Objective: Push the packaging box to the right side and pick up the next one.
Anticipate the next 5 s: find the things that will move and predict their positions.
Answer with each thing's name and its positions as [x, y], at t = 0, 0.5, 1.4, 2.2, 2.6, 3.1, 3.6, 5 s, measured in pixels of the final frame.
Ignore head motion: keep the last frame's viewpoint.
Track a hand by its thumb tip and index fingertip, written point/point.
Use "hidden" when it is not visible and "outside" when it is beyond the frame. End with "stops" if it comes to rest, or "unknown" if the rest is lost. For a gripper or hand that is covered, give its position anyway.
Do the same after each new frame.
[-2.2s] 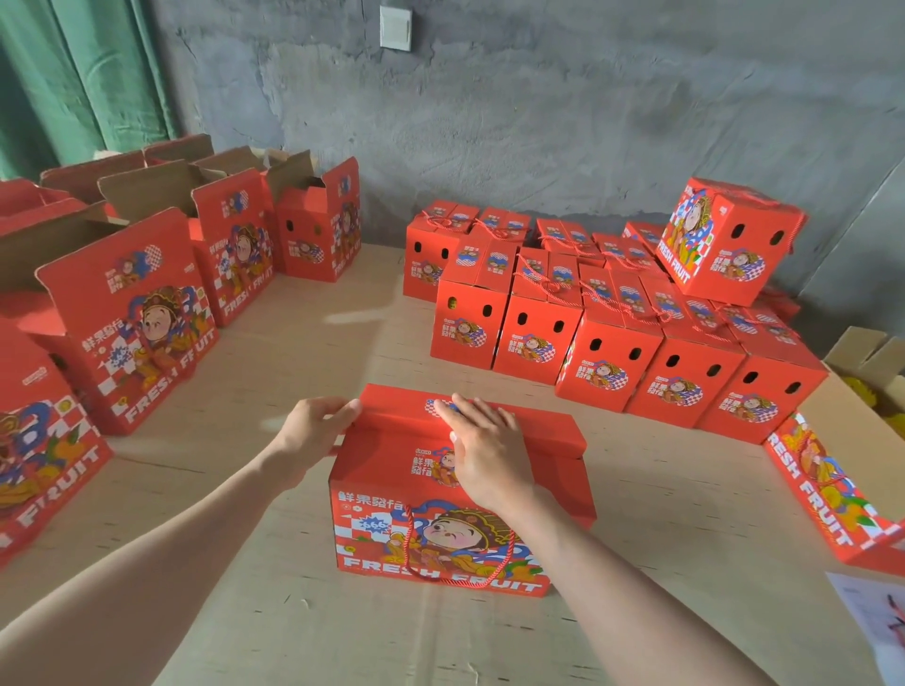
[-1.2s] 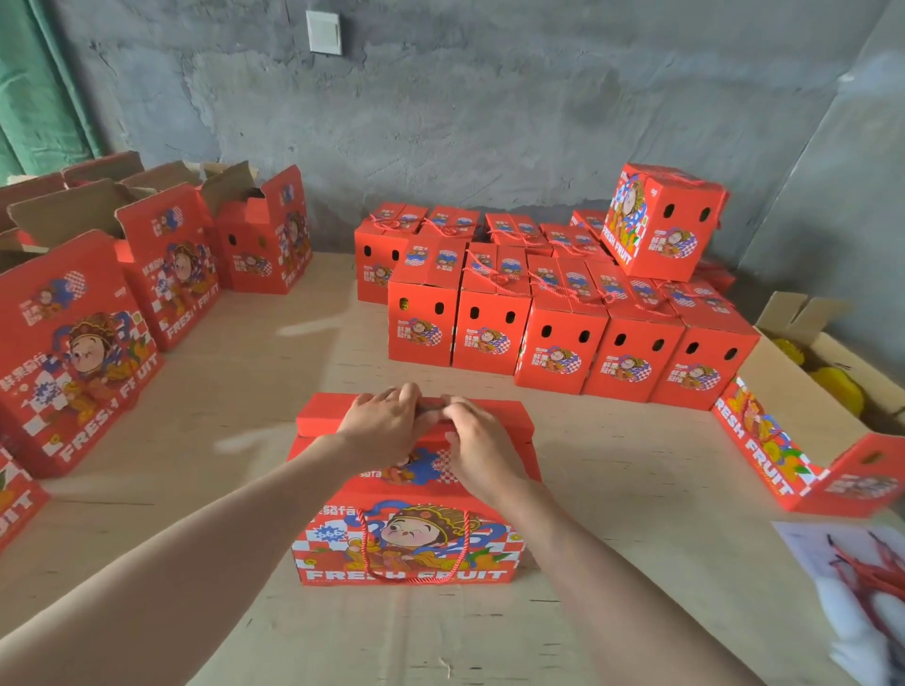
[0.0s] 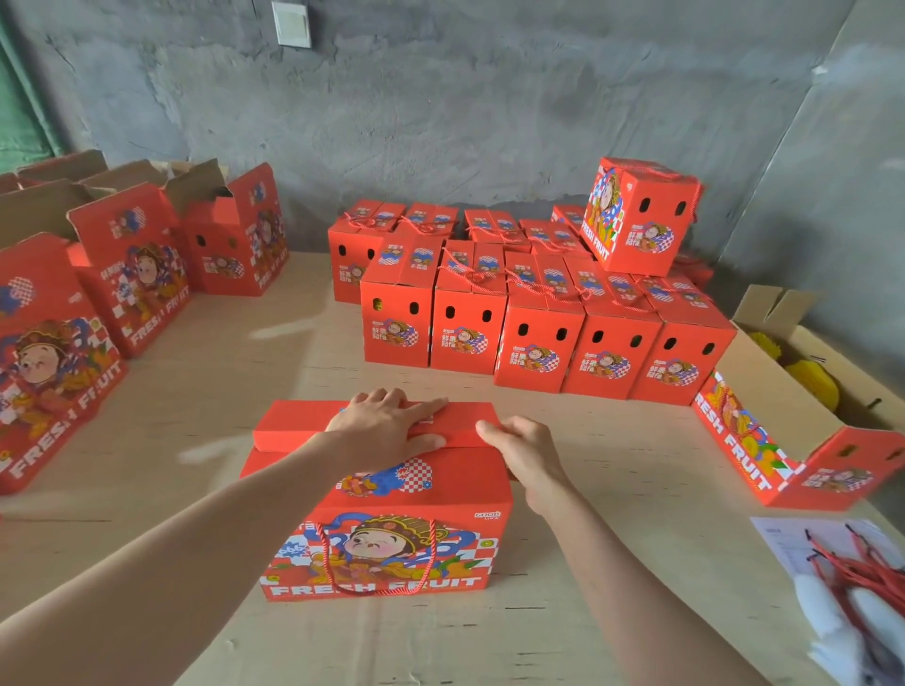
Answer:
red fruit gift box with rope handles: [379, 506] [380, 506] [369, 513] [397, 523] [387, 523] [398, 524] [402, 524] [383, 540]
left hand: [444, 436]/[445, 391] [446, 440]/[439, 389] [307, 410]/[329, 372] [337, 454]/[350, 405] [355, 479]/[342, 443] [398, 486]/[379, 443] [274, 497]/[285, 441] [207, 445]/[289, 479]
right hand: [477, 419]/[485, 435] [478, 417]/[494, 428] [399, 444]/[453, 417] [427, 444]/[436, 418] [431, 450]/[420, 431] [495, 380]/[512, 402] [553, 440]/[501, 446] [511, 476]/[501, 460]

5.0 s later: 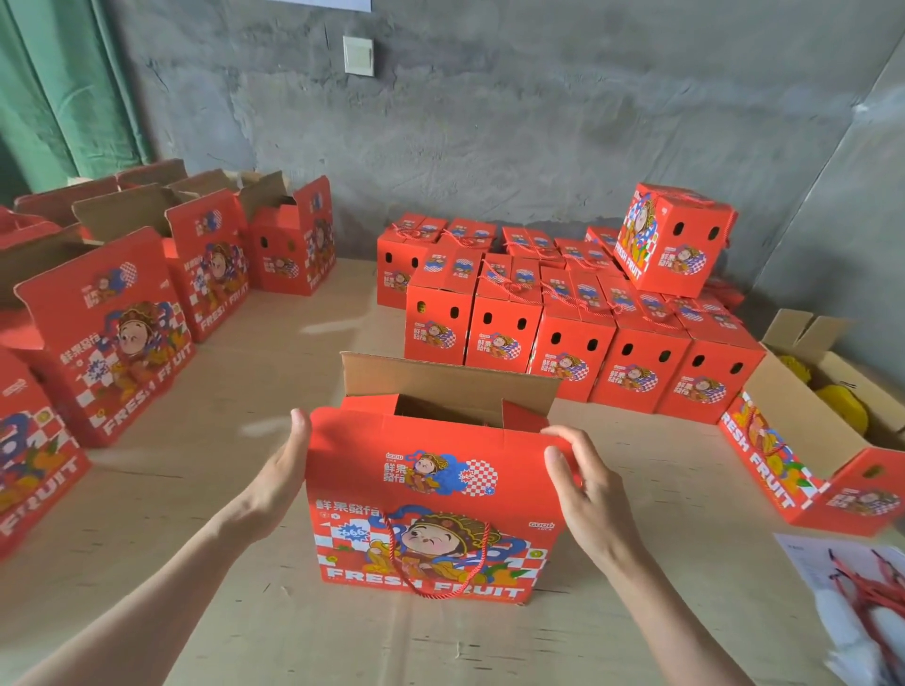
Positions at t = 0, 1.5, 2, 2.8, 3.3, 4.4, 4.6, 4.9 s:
left hand: [301, 399]/[355, 440] [390, 432]/[373, 448] [399, 450]/[407, 424] [407, 444]/[392, 379] [400, 432]/[409, 391] [349, 394]/[340, 431] [345, 407]/[352, 430] [345, 408]/[352, 429]
right hand: [549, 450]/[539, 438] [483, 470]/[506, 429] [486, 452]/[486, 410] [501, 440]/[496, 407] [501, 445]/[484, 406] [503, 445]/[484, 408] [495, 439]/[478, 397] [471, 442]/[454, 402]

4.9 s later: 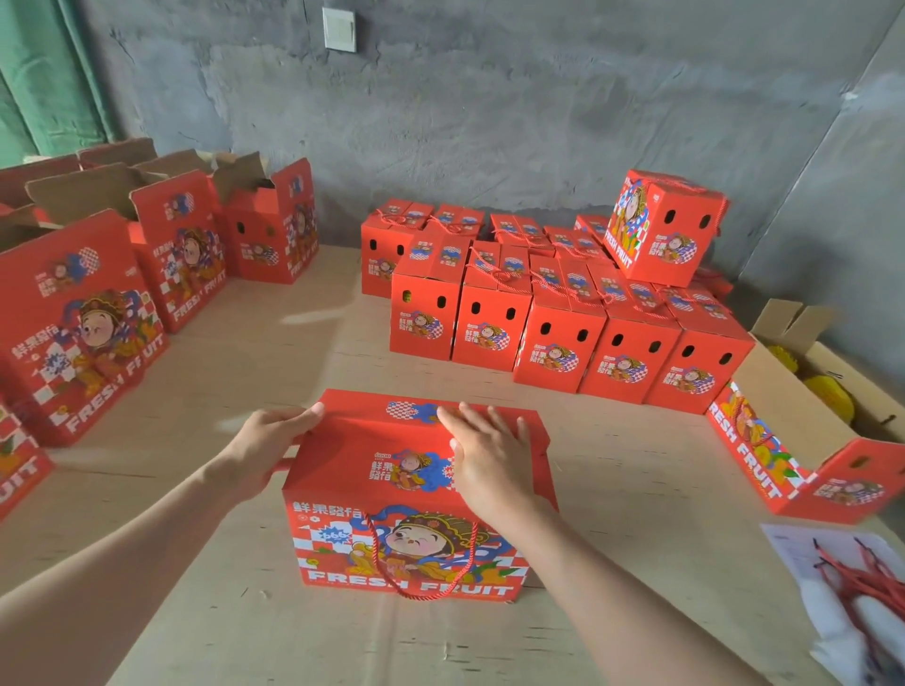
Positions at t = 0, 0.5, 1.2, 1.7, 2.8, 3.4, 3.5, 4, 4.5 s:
left hand: [325, 405]/[333, 426] [327, 406]/[321, 431] [328, 423]/[346, 392] [318, 428]/[333, 428] [361, 438]/[352, 373] [401, 436]/[406, 387] [400, 433]/[407, 386] [405, 432]/[412, 383] [422, 441]/[420, 387]
right hand: [459, 439]/[441, 397] [426, 435]/[403, 397] [432, 433]/[401, 400] [443, 439]/[403, 401] [444, 441]/[403, 402] [509, 445]/[486, 410] [519, 446]/[497, 413] stops

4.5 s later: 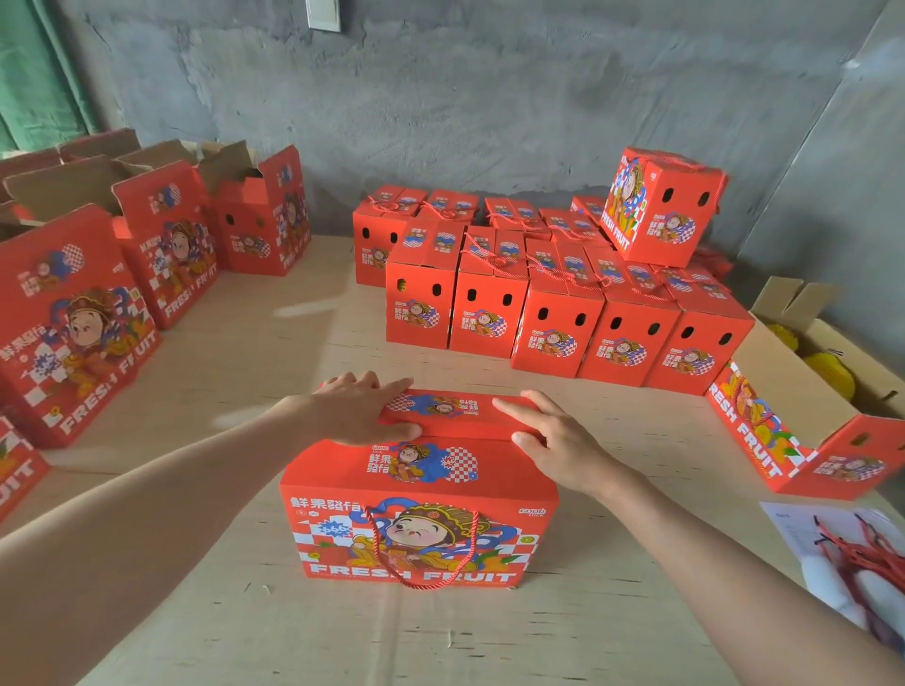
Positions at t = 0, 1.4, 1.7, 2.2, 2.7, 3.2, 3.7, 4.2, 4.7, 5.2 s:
left hand: [419, 432]/[416, 377] [466, 431]/[437, 381] [470, 433]/[438, 382] [428, 388]/[421, 378] [378, 391]/[377, 386] [340, 424]/[356, 382] [321, 389]/[344, 375] [325, 407]/[342, 374] [398, 434]/[390, 395] [428, 464]/[422, 420]
right hand: [513, 428]/[492, 395] [502, 384]/[511, 415] [501, 390]/[503, 410] [457, 397]/[458, 380] [460, 397]/[458, 379] [443, 399]/[429, 378] [357, 422]/[334, 396] [357, 426]/[351, 390] [416, 439]/[404, 407] [458, 416]/[456, 389]

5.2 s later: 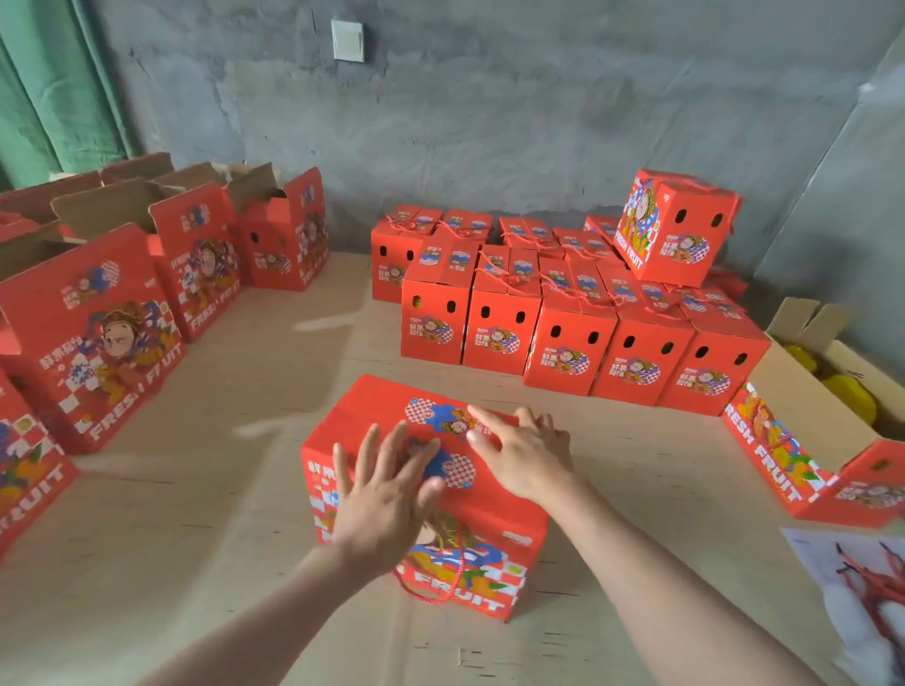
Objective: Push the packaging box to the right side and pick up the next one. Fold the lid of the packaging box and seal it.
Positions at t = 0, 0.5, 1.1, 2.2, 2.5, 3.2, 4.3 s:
red fruit gift box with rope handles: [427, 495] [385, 457] [333, 395] [374, 283] [378, 279] [374, 288] [374, 288]
red fruit gift box with rope handles: [280, 236] [280, 236] [280, 236] [280, 236] [280, 236] [280, 236] [266, 269]
left hand: [441, 477]/[435, 434] [371, 423]/[373, 400] [290, 394]/[299, 399] [333, 314]/[338, 271] [332, 295]/[345, 263] [242, 332]/[246, 320] [237, 329]/[239, 320]
right hand: [470, 431]/[469, 405] [384, 490]/[399, 427] [318, 434]/[301, 377] [360, 289]/[365, 268] [347, 288]/[365, 265] [274, 272]/[270, 250] [261, 313]/[258, 289]

